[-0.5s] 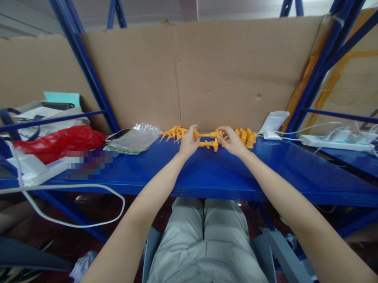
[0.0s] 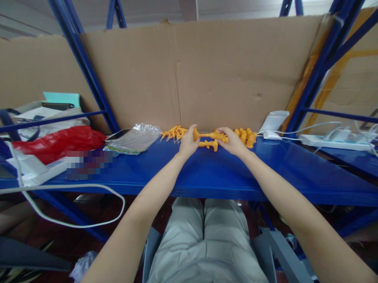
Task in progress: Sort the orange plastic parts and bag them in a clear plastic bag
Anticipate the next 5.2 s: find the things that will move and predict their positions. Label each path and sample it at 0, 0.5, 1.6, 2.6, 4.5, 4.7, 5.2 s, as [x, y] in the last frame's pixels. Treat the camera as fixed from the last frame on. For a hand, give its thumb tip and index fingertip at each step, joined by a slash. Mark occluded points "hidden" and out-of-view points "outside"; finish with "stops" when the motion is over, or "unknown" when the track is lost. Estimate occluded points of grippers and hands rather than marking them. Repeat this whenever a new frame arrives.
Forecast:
orange plastic sleeve: [219, 136] [219, 138] [246, 146] hidden hidden hidden hidden
left hand: [197, 138]/[198, 126] [198, 138]/[199, 126] [198, 140]/[200, 128] [203, 141]/[206, 127] [191, 130]/[191, 127] unknown
right hand: [218, 139]/[214, 131] [217, 142]/[212, 133] [241, 143]/[243, 140] [207, 148]/[207, 149] [218, 134]/[213, 139] stops

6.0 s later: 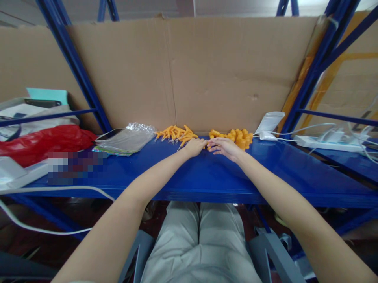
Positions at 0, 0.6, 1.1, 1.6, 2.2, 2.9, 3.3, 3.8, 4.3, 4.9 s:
orange T-handle corkscrew: [207, 145] [206, 137] [198, 123] [197, 136] stops
orange plastic sleeve: hidden hidden [205, 138] [215, 139] [211, 136] [211, 135] [211, 135] [211, 135] [212, 134] [210, 137]
left hand: [202, 145]/[205, 144] [201, 140]/[204, 140] [205, 123]/[201, 126] [199, 138]/[196, 127] [195, 139]/[197, 132] [195, 137]/[194, 126] [194, 137]/[194, 124] [194, 137]/[194, 123] [194, 137]/[194, 124] [194, 138]/[194, 127]
right hand: [210, 141]/[209, 142] [209, 142]/[208, 143] [206, 140]/[206, 140] [211, 142]/[212, 139] [211, 135]/[212, 134] [213, 134]/[214, 136] [211, 134]/[215, 135] [211, 134]/[215, 135] [212, 136]/[213, 132] [209, 134]/[213, 138]

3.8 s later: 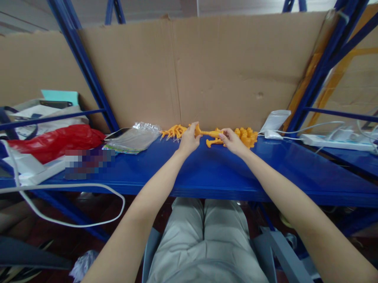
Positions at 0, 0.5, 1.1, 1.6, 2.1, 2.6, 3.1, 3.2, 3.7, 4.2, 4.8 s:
orange T-handle corkscrew: [201, 132] [200, 132] [200, 134] [201, 134] [200, 138] [199, 146] [199, 144] [200, 143] [200, 136] stops
orange plastic sleeve: [216, 134] [216, 132] [214, 135] [215, 136] [215, 137] [213, 142] [213, 143] [214, 142] [215, 138] stops
left hand: [199, 135]/[199, 122] [199, 135]/[198, 123] [198, 137]/[198, 126] [199, 137]/[199, 125] [199, 141]/[199, 131] [199, 150]/[200, 140] [199, 148]/[199, 138] [199, 146]/[199, 136] [199, 140]/[198, 129] stops
right hand: [216, 133]/[219, 134] [217, 134]/[217, 131] [214, 132]/[217, 137] [214, 133]/[220, 138] [215, 139]/[215, 136] [213, 144]/[212, 140] [213, 146]/[212, 141] [213, 146]/[212, 140] [215, 131]/[216, 141] [214, 132]/[220, 142] [213, 134]/[220, 139]

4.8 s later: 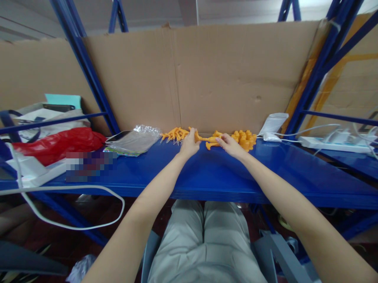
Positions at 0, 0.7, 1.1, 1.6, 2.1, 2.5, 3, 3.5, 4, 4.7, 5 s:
orange T-handle corkscrew: [200, 138] [200, 140] [200, 148] [200, 141] [200, 140] [200, 140] [200, 142] [202, 145] [202, 145] [202, 146] [199, 145]
orange plastic sleeve: [216, 139] [215, 139] [214, 144] [213, 140] [213, 140] [213, 140] [214, 142] [216, 146] [216, 146] [216, 147] [221, 145]
left hand: [199, 141]/[198, 131] [200, 144]/[199, 133] [200, 151]/[200, 142] [198, 145]/[198, 134] [198, 144]/[198, 132] [199, 144]/[198, 133] [198, 145]/[198, 135] [201, 148]/[203, 137] [201, 148]/[204, 137] [200, 148]/[201, 138] [196, 147]/[197, 139]
right hand: [213, 136]/[219, 141] [215, 140]/[216, 140] [212, 145]/[213, 144] [213, 144]/[210, 138] [217, 142]/[208, 137] [219, 142]/[208, 138] [216, 145]/[210, 142] [212, 150]/[209, 149] [212, 150]/[208, 149] [214, 150]/[210, 148] [219, 147]/[214, 143]

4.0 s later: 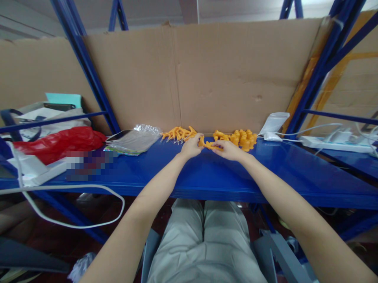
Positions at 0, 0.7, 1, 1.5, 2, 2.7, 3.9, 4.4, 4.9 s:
orange plastic sleeve: [216, 145] [216, 146] [221, 145] [234, 150] [244, 150] [239, 145] hidden hidden hidden
left hand: [201, 147]/[204, 136] [200, 148]/[202, 138] [197, 147]/[197, 138] [197, 147]/[198, 138] [198, 147]/[198, 139] [199, 148]/[199, 138] [204, 139]/[205, 129] [213, 147]/[212, 148] [207, 149]/[207, 152]
right hand: [212, 149]/[208, 148] [214, 149]/[210, 147] [220, 146]/[214, 142] [232, 145]/[230, 142] [242, 149]/[240, 146] [237, 148]/[237, 139] [210, 147]/[207, 144] [216, 142]/[212, 139] [213, 155]/[208, 140]

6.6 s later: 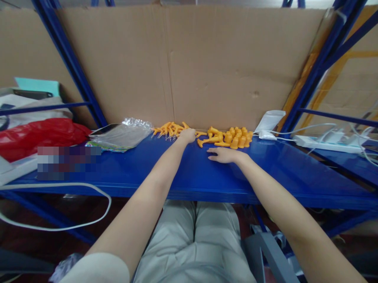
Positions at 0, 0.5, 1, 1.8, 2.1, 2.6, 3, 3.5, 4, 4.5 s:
orange corkscrew with sleeve: [210, 140] [210, 140] [209, 140] [210, 130] [198, 133] stops
left hand: [194, 136]/[194, 135] [198, 143]/[203, 140] [206, 148]/[207, 146] [202, 131]/[205, 133] [187, 132]/[191, 124] [190, 135]/[190, 127] [188, 135]/[188, 127] stops
right hand: [207, 157]/[203, 152] [209, 157]/[204, 152] [209, 157]/[204, 152] [209, 133]/[211, 129] [204, 136]/[206, 132] [208, 136]/[207, 129] [207, 135]/[207, 128] [208, 131]/[208, 127] [209, 131]/[209, 124] [208, 136]/[209, 129]

